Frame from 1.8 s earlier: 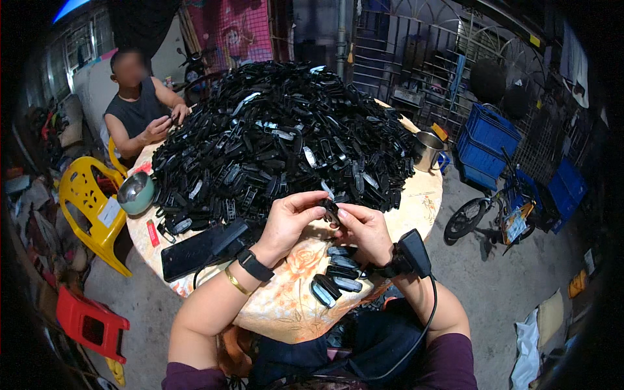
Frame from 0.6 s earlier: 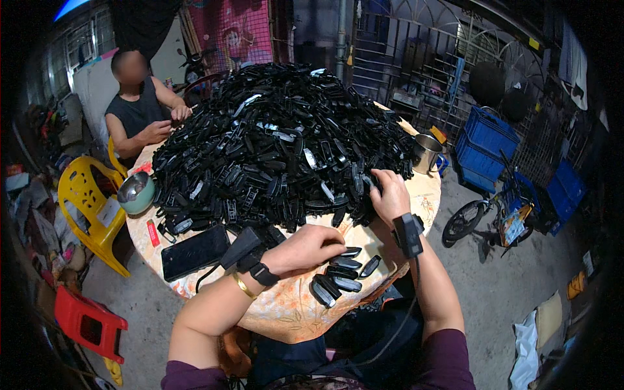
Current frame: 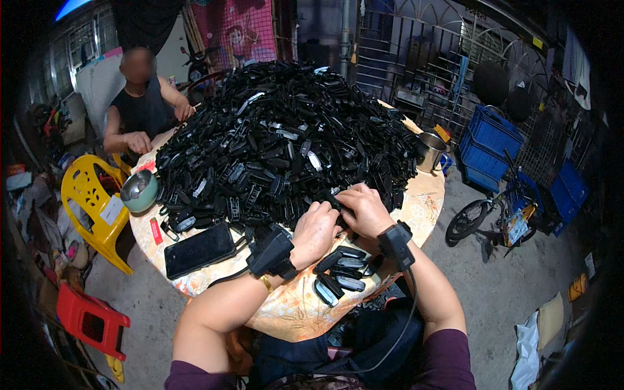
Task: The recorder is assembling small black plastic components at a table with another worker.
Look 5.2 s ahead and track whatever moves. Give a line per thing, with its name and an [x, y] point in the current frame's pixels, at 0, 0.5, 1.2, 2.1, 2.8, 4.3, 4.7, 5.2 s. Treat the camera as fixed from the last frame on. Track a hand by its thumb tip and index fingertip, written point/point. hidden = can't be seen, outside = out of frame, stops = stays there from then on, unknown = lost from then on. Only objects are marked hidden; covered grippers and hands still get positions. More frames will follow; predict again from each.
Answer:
black oblong plastic shell: [336, 203] [346, 201] [343, 192] [338, 211] [336, 214] [327, 262] stops
left hand: [340, 229]/[336, 218] [330, 219]/[334, 209] [327, 232]/[329, 219] [328, 213]/[331, 197] [327, 210]/[335, 199] [335, 219]/[337, 203] [335, 215]/[338, 201] [331, 210]/[341, 203]
right hand: [343, 212]/[338, 199] [350, 205]/[343, 190] [340, 195]/[343, 184] [345, 214]/[337, 208] [334, 227]/[335, 217] [353, 225]/[351, 217] [352, 217]/[351, 211] [335, 227]/[337, 221]

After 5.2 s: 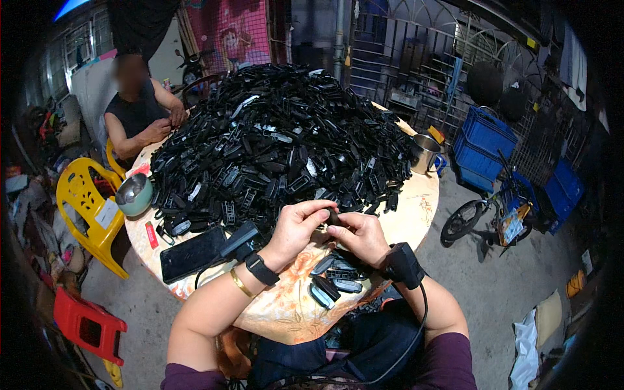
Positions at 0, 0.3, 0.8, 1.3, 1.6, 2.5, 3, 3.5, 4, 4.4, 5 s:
black slotted plastic shell: [332, 218] [332, 229] [358, 234] hidden hidden hidden hidden hidden hidden hidden hidden
black oblong plastic shell: hidden hidden [373, 208] [337, 216] [338, 218] [338, 221] [349, 256] [343, 256] stops
small black plastic lever: hidden hidden hidden hidden hidden hidden hidden [352, 239] [334, 223] [338, 219] [337, 216]
black oblong plastic shell: hidden hidden hidden hidden hidden hidden hidden [392, 185] [380, 196] [350, 216] [344, 219]
left hand: [326, 213]/[335, 205] [331, 218]/[338, 208] [311, 229]/[312, 216] [331, 223]/[333, 203] [330, 218]/[332, 202] [326, 219]/[337, 209] [356, 248]/[364, 239] [345, 243]/[348, 234] [340, 230]/[341, 216] [338, 226]/[345, 210] [335, 224]/[339, 207]
right hand: [329, 230]/[331, 224] [345, 226]/[344, 216] [377, 209]/[373, 205] [343, 216]/[340, 210] [341, 215]/[340, 214] [332, 232]/[335, 218] [380, 205]/[380, 186] [397, 194]/[392, 181] [377, 202]/[375, 189] [357, 230]/[348, 201] [352, 214]/[345, 212]

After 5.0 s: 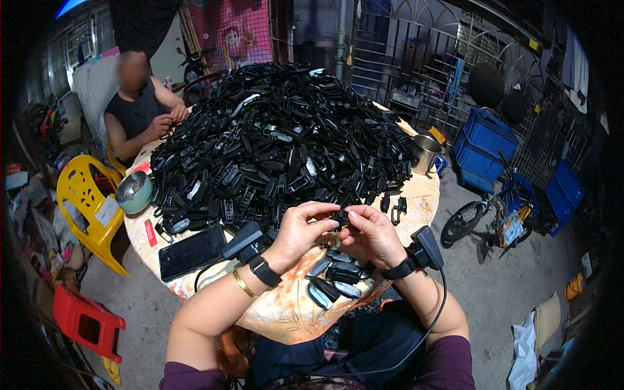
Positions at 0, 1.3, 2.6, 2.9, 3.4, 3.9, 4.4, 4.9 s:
black oblong plastic shell: [402, 205] [403, 203] [344, 221] [344, 223] [342, 219] [352, 257] [355, 262] [355, 262]
left hand: [334, 224]/[338, 207] [345, 236]/[350, 217] [335, 224]/[343, 208] [337, 225]/[343, 209] [330, 213]/[342, 205] [351, 253]/[354, 245] [329, 229]/[327, 217] [332, 245]/[333, 232]
right hand: [351, 214]/[344, 212] [387, 208]/[399, 193] [352, 218]/[349, 211] [346, 220]/[348, 216] [336, 231]/[338, 221] [364, 225]/[372, 211] [360, 204]/[362, 201] [327, 165]/[329, 154]

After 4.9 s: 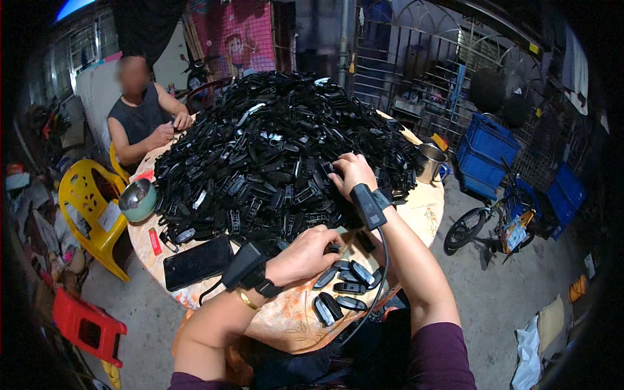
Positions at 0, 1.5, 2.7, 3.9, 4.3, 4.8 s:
black plastic clip assembly: [330, 171] [336, 216] [333, 231] [342, 222] stops
left hand: [338, 255]/[339, 243] [329, 221]/[330, 208] [336, 237]/[342, 228] [333, 223]/[334, 208] [336, 228]/[340, 210] [329, 219]/[338, 209]
right hand: [332, 175]/[334, 165] [347, 219]/[345, 200] [336, 254]/[334, 241] [350, 221]/[341, 218] [344, 221]/[339, 221] [335, 235]/[336, 225]

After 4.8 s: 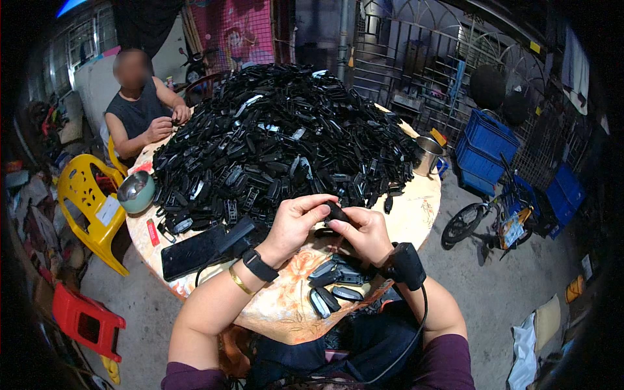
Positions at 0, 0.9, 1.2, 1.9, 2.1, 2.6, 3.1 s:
small black plastic lever: hidden hidden [309, 195] [327, 204] stops
black oblong plastic shell: hidden hidden [323, 233] [344, 203] [345, 202] [340, 205] [339, 209]
left hand: [326, 209]/[335, 199] [331, 225]/[337, 212] [316, 202]/[310, 186] [330, 211]/[332, 202] [327, 208]/[331, 200] [328, 210]/[331, 196] [326, 204]/[331, 192]
right hand: [332, 225]/[333, 215] [346, 213]/[339, 218] [328, 237]/[329, 225] [354, 194]/[347, 189] [349, 200]/[345, 190] [337, 214]/[345, 192] [334, 213]/[342, 196]

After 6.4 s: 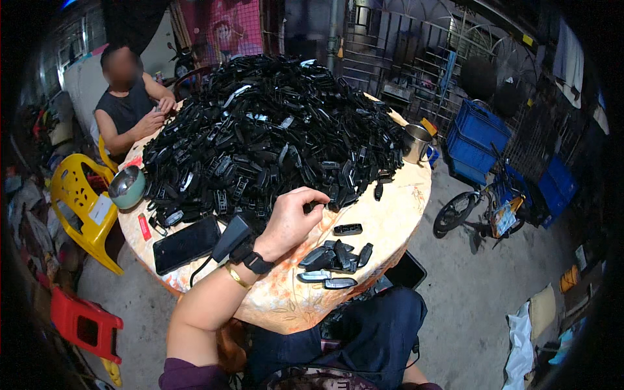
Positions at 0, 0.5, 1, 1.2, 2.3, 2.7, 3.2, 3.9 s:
small black plastic lever: [310, 206] [316, 200] [315, 194] [321, 202] [326, 207] [325, 206] [322, 199] [323, 199]
black oblong plastic shell: hidden hidden hidden hidden [333, 148] [351, 158] [346, 189] [332, 205]
left hand: [320, 206]/[324, 199] [321, 205]/[323, 192] [316, 200]/[318, 188] [321, 208]/[325, 199] [327, 214]/[329, 205] [326, 213]/[327, 203] [324, 208]/[325, 196] [321, 206]/[325, 194]
right hand: [396, 338]/[396, 338] [397, 337]/[398, 338] [428, 263]/[428, 261] [391, 194]/[390, 187] [329, 151]/[331, 142] [350, 166]/[352, 162] [348, 188]/[348, 184] [339, 203]/[333, 190]

